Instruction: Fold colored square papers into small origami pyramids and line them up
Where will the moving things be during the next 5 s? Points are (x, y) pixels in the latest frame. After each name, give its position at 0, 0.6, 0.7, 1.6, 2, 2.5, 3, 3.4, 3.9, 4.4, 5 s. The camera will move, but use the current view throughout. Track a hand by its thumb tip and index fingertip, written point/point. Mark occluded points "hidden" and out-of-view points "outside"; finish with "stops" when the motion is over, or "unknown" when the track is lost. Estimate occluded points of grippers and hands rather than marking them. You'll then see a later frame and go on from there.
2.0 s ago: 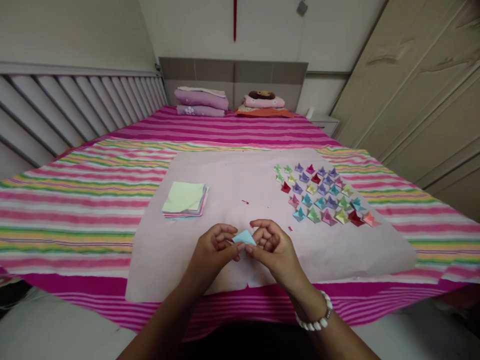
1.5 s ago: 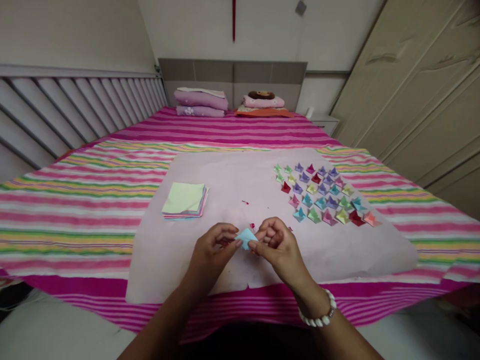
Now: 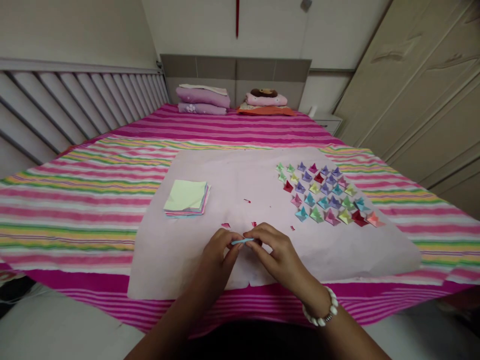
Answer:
light blue origami piece: (243, 241) (246, 247) (246, 246) (248, 239) (246, 231) (244, 224) stops
left hand: (240, 243)/(245, 244) (243, 246)/(239, 249) (243, 242)/(241, 248) (241, 240)/(247, 239) (243, 230)/(244, 230) (242, 222)/(242, 223) (240, 221)/(239, 220) (239, 228)/(245, 226) (238, 227)/(245, 224) (241, 224)/(244, 224) (241, 224)/(243, 226)
right hand: (250, 241)/(239, 239) (249, 244)/(252, 250) (249, 244)/(253, 248) (248, 232)/(251, 233) (248, 230)/(247, 225) (248, 223)/(248, 224) (250, 226)/(251, 227) (251, 228)/(251, 228) (252, 231)/(246, 227) stops

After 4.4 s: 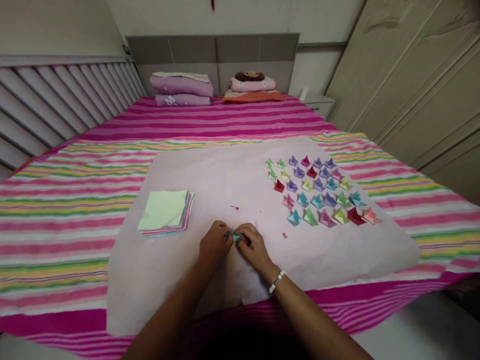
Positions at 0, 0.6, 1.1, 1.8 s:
left hand: (229, 235)/(234, 233) (230, 234)/(233, 236) (230, 233)/(233, 235) (241, 232)/(241, 223)
right hand: (242, 241)/(234, 237) (239, 241)/(232, 237) (241, 238)/(233, 237) (254, 240)/(247, 240)

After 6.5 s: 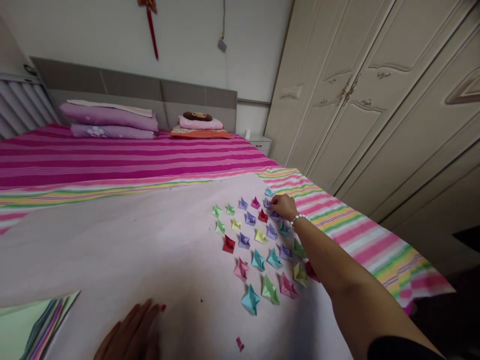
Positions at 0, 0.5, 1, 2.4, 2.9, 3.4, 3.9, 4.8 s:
pale green square paper: (19, 330) (19, 330) (19, 330) (19, 330) (17, 337) outside outside outside
right hand: (273, 206)/(271, 206) (268, 200)/(268, 197) (193, 305)/(184, 312) outside outside outside outside outside

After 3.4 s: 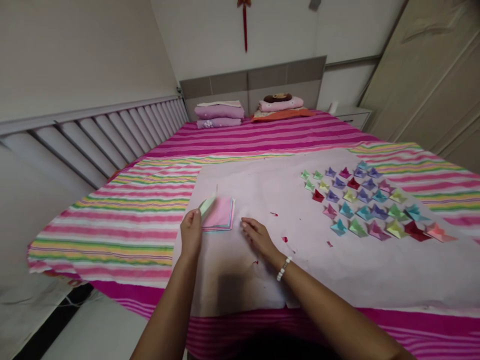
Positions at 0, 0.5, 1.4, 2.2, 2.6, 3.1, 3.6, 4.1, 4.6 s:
pale green square paper: (208, 206) (277, 234) (287, 240) (268, 247) (276, 249) (268, 238) (268, 236) (274, 231) (264, 234)
left hand: (198, 210)/(204, 212) (269, 257)/(271, 246) (278, 241)/(279, 234) (276, 239)/(275, 236) (281, 246)/(281, 237) (278, 249)/(276, 236) (273, 245)/(275, 241) (281, 249)/(275, 241) (271, 241)/(273, 243)
right hand: (243, 223)/(238, 219) (286, 232)/(279, 229) (296, 241)/(289, 234) (293, 252)/(286, 228) (292, 266)/(288, 264) (291, 264)/(291, 263) (291, 246)/(294, 248) (285, 252)/(288, 254) (283, 254)/(285, 256)

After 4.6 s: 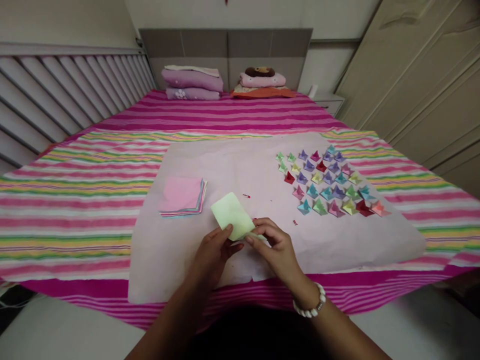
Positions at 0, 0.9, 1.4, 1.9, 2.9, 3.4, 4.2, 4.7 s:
pale green square paper: (233, 217) (232, 218) (241, 227) (246, 234) (243, 236) (251, 244) (252, 247) (248, 238)
left hand: (237, 224)/(239, 226) (238, 227)/(239, 224) (246, 235)/(246, 226) (243, 237)/(231, 224) (239, 229)/(245, 233) (242, 237)/(240, 247) (244, 241)/(241, 249) (241, 236)/(242, 238)
right hand: (248, 238)/(250, 239) (247, 233)/(254, 222) (249, 229)/(253, 211) (250, 225)/(248, 222) (254, 216)/(246, 226) (248, 217)/(250, 230) (251, 220)/(250, 228) (244, 239)/(244, 236)

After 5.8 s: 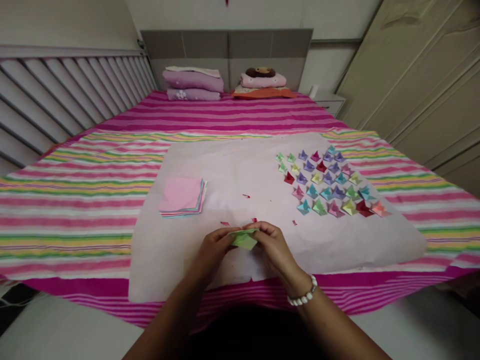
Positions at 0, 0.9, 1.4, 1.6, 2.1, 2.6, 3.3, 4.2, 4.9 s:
left hand: (239, 232)/(243, 230) (241, 233)/(240, 224) (237, 236)/(238, 232) (238, 237)/(240, 227) (241, 240)/(248, 238) (240, 238)/(249, 239) (240, 240)/(241, 233) (243, 238)/(240, 232) (242, 245)/(251, 238)
right hand: (249, 232)/(248, 230) (246, 232)/(249, 237) (245, 238)/(248, 238) (246, 238)/(249, 238) (246, 241)/(247, 237) (254, 233)/(248, 235) (245, 239)/(243, 226) (247, 235)/(249, 241) (247, 231)/(250, 241)

